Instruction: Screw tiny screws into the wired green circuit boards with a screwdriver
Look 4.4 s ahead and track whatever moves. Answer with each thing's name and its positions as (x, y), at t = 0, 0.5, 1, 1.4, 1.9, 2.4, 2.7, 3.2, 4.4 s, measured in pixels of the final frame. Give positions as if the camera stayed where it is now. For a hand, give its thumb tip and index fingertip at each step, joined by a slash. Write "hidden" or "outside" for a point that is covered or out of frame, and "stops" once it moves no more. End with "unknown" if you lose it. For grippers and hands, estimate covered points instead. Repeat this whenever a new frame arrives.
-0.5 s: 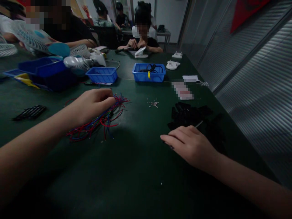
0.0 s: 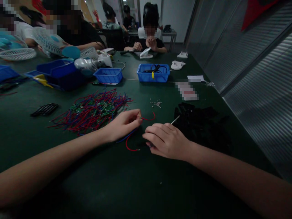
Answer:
green circuit board with red and blue wires: (138, 123) (147, 133) (147, 134) (145, 134) (144, 132) (146, 133) (146, 134) stops
small black plastic housing: (149, 144) (149, 140) (146, 140) (145, 139) (144, 137) (146, 138) stops
purple-handled screwdriver: (166, 128) (166, 130) (169, 133) (167, 134) (167, 130) (167, 132) (167, 132) (166, 133) (164, 134)
left hand: (144, 120)/(137, 124) (148, 135)/(144, 136) (144, 145)/(144, 141) (145, 142)/(143, 142) (137, 123)/(135, 119) (138, 135)/(143, 130) (136, 135)/(141, 131) (137, 137)/(139, 134) (138, 142)/(138, 139)
right hand: (149, 144)/(144, 135) (153, 135)/(149, 131) (155, 136)/(151, 132) (154, 137)/(151, 132) (153, 135)/(151, 132) (156, 136)/(152, 134) (156, 137)/(154, 136) (157, 139)/(154, 137) (154, 140)/(153, 138)

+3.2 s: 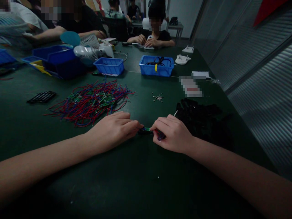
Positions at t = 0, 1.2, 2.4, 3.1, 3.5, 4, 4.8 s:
left hand: (136, 130)/(138, 127) (137, 135)/(137, 132) (143, 135)/(141, 131) (143, 135)/(142, 132) (143, 135)/(142, 132) (143, 135)/(142, 130) (143, 137)/(142, 129)
right hand: (157, 133)/(154, 131) (154, 134)/(152, 132) (152, 134)/(151, 130) stops

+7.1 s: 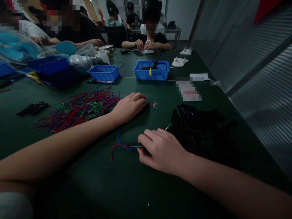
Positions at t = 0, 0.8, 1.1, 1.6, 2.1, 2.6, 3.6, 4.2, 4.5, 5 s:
left hand: (144, 107)/(148, 103) (146, 106)/(150, 102) (146, 105)/(147, 104) (146, 106)/(152, 103) (149, 105)/(150, 105) (151, 104)/(151, 106) (134, 137)/(136, 137) (131, 133)/(131, 133) (129, 131)/(127, 134) (133, 137)/(131, 138)
right hand: (141, 150)/(142, 146) (141, 149)/(142, 145) (141, 149)/(142, 145) (141, 149)/(143, 145) (141, 150)/(143, 146) (141, 150)/(141, 146) (144, 145)/(144, 141) stops

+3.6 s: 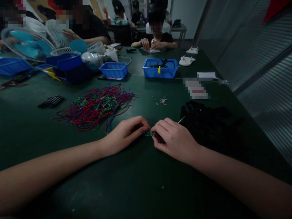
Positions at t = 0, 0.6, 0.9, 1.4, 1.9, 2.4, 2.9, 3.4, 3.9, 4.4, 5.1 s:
left hand: (147, 129)/(148, 130) (144, 125)/(144, 126) (142, 123)/(141, 126) (146, 129)/(143, 131) (147, 129)/(144, 131) (148, 132)/(146, 132) (146, 135)/(146, 133) (145, 140)/(147, 137) (146, 139)/(147, 133) stops

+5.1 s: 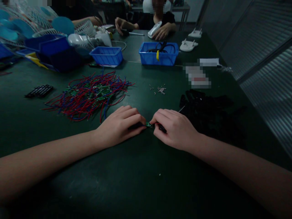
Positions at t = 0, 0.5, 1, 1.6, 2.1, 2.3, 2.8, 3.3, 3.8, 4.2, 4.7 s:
purple-handled screwdriver: (170, 121) (170, 120) (168, 123) hidden hidden hidden hidden (170, 97) (159, 96) (144, 108) (154, 112)
left hand: (142, 129)/(144, 124) (143, 129)/(144, 125) (143, 129)/(142, 128) (146, 128)/(146, 125) (145, 128)/(147, 124) (145, 128)/(146, 125) (145, 128)/(146, 126) (146, 128)/(146, 122) (145, 128)/(149, 122) stops
right hand: (157, 126)/(154, 125) (157, 127)/(153, 124) (165, 119)/(154, 115) unknown

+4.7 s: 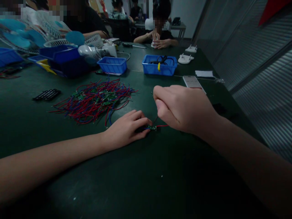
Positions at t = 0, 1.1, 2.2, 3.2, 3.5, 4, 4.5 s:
purple-handled screwdriver: (158, 116) (166, 110) (173, 111) (174, 112) (167, 115) stops
left hand: (148, 131)/(152, 125) (149, 131)/(152, 126) (142, 129)/(152, 123) (131, 128)/(138, 125) (133, 125)/(139, 127) (148, 134)/(147, 126) (153, 130)/(153, 126)
right hand: (157, 102)/(158, 103) (157, 107)/(166, 105) (160, 109)/(171, 106) (162, 115)/(168, 108) (168, 114)/(163, 108) (161, 113)/(164, 108) (159, 114)/(172, 111)

